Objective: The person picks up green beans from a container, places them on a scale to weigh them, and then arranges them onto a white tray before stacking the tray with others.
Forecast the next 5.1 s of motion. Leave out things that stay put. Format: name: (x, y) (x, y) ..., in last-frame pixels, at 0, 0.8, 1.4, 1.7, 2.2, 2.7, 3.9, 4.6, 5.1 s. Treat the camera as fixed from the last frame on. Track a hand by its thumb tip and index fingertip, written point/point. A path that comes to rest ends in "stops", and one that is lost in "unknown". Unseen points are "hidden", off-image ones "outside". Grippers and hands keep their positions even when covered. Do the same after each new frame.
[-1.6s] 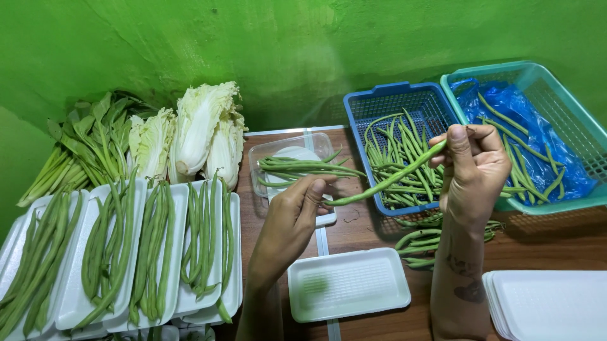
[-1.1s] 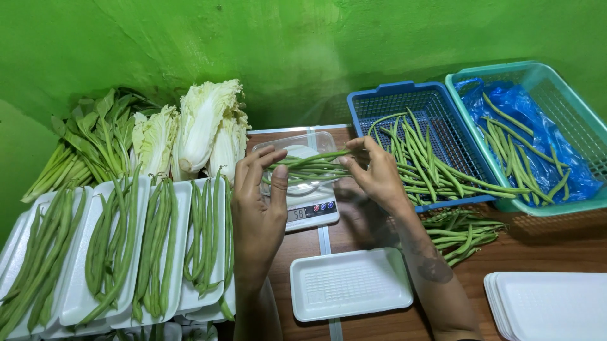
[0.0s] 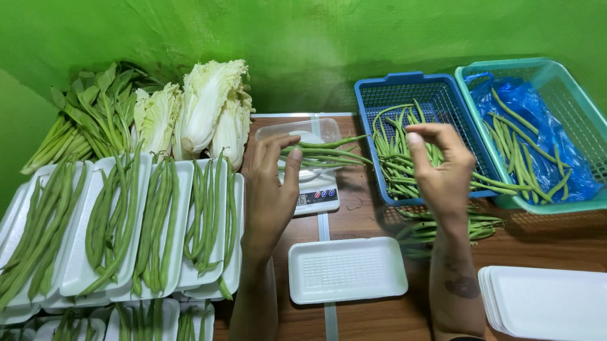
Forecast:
curved green bean: hidden hidden hidden (341, 110) (390, 120) hidden hidden hidden hidden
left hand: (296, 149)/(301, 139) (277, 172)/(274, 178) (281, 172)/(276, 179) (279, 173)/(275, 176) (266, 174)/(255, 158) (256, 174)/(258, 158) (272, 176)/(269, 166) stops
right hand: (414, 136)/(409, 128) (286, 158)/(290, 159) (294, 160)/(300, 164) (354, 106)/(339, 108) (397, 124)/(400, 110) (378, 151)/(379, 149) (300, 166)/(308, 170) (408, 126)/(407, 121) (408, 132)/(421, 135)

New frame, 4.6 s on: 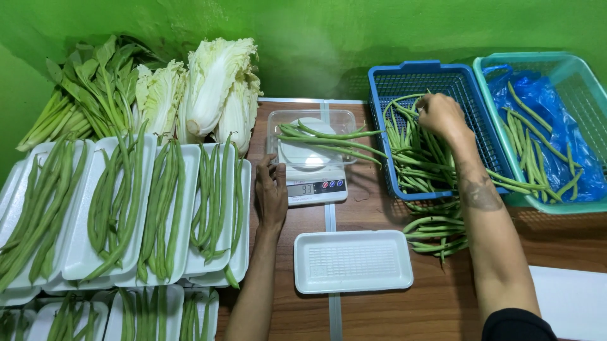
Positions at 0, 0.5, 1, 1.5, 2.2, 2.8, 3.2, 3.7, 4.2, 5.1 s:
bunch of green beans: (324, 140) (324, 140) (324, 140) (324, 140) (324, 140) (324, 140) (324, 140) (324, 140) (324, 140) (354, 114)
long green bean: hidden hidden (487, 60) (329, 144) (373, 135) (331, 153) (330, 151) (330, 151) (330, 151) hidden
left hand: (280, 166)/(275, 155) (280, 167)/(273, 157) (282, 168)/(275, 157) (281, 167)/(275, 156) (281, 167)/(275, 156) (282, 167)/(274, 156) (272, 166)/(258, 144) (273, 168)/(259, 146) (285, 166)/(265, 146) (286, 160)/(275, 145)
right hand: (419, 119)/(418, 114) (420, 126)/(432, 129) (475, 68)/(482, 61) (329, 152)/(326, 141) (383, 100)/(386, 123) (366, 146)/(365, 143) (416, 111)/(436, 82) (414, 121)/(429, 95) (358, 124)/(365, 88) (362, 138)/(353, 118)

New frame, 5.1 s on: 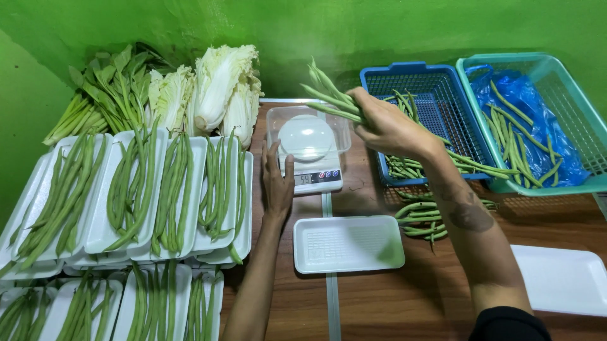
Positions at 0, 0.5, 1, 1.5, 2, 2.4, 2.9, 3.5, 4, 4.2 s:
bunch of green beans: (351, 107) (352, 216) (353, 224) (352, 235) (353, 235) (361, 231) (348, 232) (342, 236) stops
white foam tray: (348, 243) (348, 243) (353, 230) (355, 234) (351, 230) (363, 228) (345, 229) stops
left hand: (290, 155)/(279, 141) (340, 165)/(341, 148) (359, 248)/(348, 206) (362, 255)/(353, 223) (363, 253)/(347, 208) (384, 251)/(364, 204) (355, 239)/(339, 210) (353, 240)/(346, 217) (355, 242)/(350, 221) (355, 242)/(353, 222)
right hand: (360, 131)/(351, 112) (361, 226)/(345, 212) (378, 217)/(367, 209) (357, 229)/(357, 225) (360, 220)/(362, 216) (383, 221)/(378, 212) (367, 216)/(362, 213) (367, 220)/(366, 215) (368, 225)/(363, 222) (370, 221)/(367, 218)

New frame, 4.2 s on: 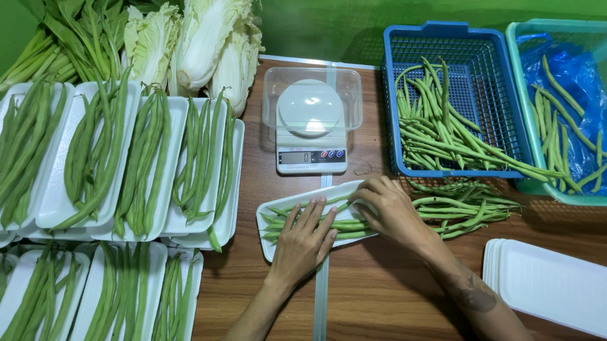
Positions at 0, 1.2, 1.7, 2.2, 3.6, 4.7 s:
bunch of green beans: (324, 222) (313, 222) stops
left hand: (337, 230)/(338, 208) (337, 231)/(333, 206) (316, 220)/(319, 206) (320, 221)/(322, 200) (325, 223)/(324, 200) (327, 228)/(324, 202)
right hand: (359, 208)/(355, 203) (357, 236)/(354, 229) (360, 219)/(356, 211) (348, 226)/(345, 221) (388, 234)/(368, 226) (376, 221)/(371, 222)

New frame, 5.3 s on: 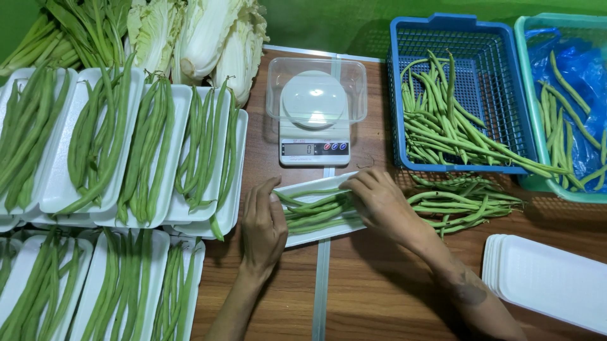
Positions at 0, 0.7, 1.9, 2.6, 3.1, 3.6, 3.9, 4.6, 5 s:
left hand: (271, 196)/(280, 179) (303, 207)/(297, 201) (337, 239)/(313, 190) (337, 236)/(309, 187) (338, 239)/(323, 194) (339, 238)/(316, 185) (333, 233)/(305, 189) (335, 232)/(315, 192) (335, 233)/(314, 192)
right hand: (353, 197)/(343, 191) (327, 211)/(325, 204) (345, 188)/(336, 188) (347, 184)/(340, 183) (361, 200)/(350, 192) (369, 189)/(362, 184) (362, 188)/(354, 186) stops

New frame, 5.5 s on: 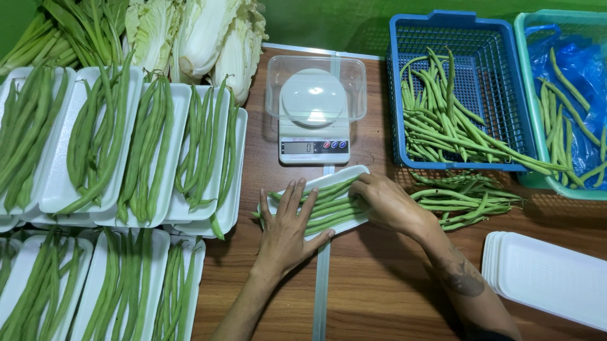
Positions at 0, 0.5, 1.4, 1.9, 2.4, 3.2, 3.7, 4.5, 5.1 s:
left hand: (335, 232)/(317, 191) (335, 231)/(316, 189) (336, 232)/(315, 191) (338, 232)/(321, 186) (338, 233)/(318, 190) (337, 232)/(323, 189) (337, 233)/(326, 191) (337, 233)/(321, 189) (315, 218)/(322, 189)
right hand: (359, 202)/(354, 199) (355, 196)/(350, 196) (368, 197)/(365, 195) (362, 200)/(355, 192) (361, 193)/(357, 195) (367, 189)/(362, 188) (372, 201)/(371, 199) (370, 201)/(365, 199) (378, 210)/(375, 202)

